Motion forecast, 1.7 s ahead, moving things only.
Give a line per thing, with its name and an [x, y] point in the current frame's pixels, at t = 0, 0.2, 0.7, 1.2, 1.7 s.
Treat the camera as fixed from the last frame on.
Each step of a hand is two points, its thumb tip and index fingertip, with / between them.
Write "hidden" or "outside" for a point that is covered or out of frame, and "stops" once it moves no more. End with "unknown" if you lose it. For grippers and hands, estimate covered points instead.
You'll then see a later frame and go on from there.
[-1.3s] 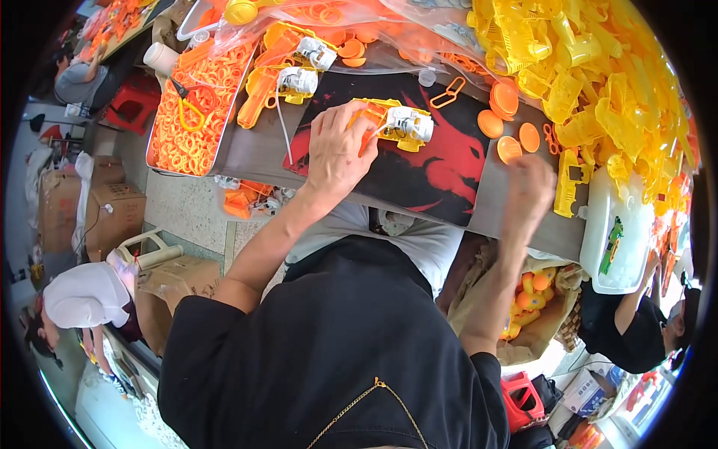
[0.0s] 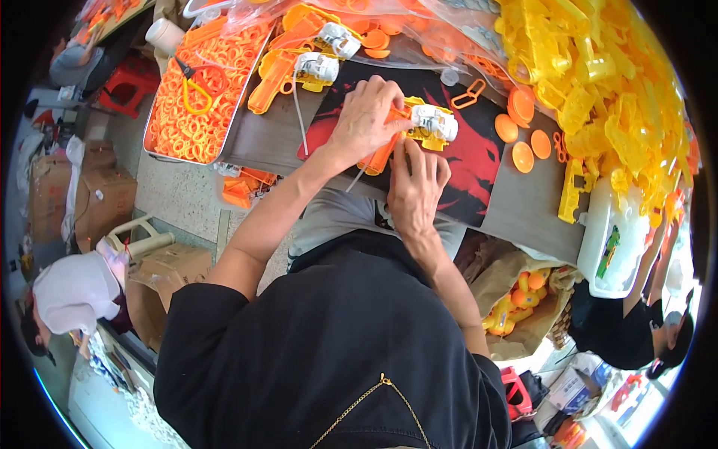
orange and yellow toy gun assembly with white mechanism: [413, 125] [415, 120] [406, 61] [395, 58] [395, 58]
yellow plastic toy gun shell half: [574, 189] [574, 189] [574, 189] [574, 189] [579, 175]
left hand: [407, 123]/[397, 105] [418, 144]/[425, 103] [397, 80]/[415, 51] [406, 128]/[421, 117] [406, 134]/[418, 122]
right hand: [396, 166]/[398, 143] [447, 157]/[452, 140] [463, 152]/[464, 142] [541, 179]/[550, 170] [554, 178]/[562, 173]

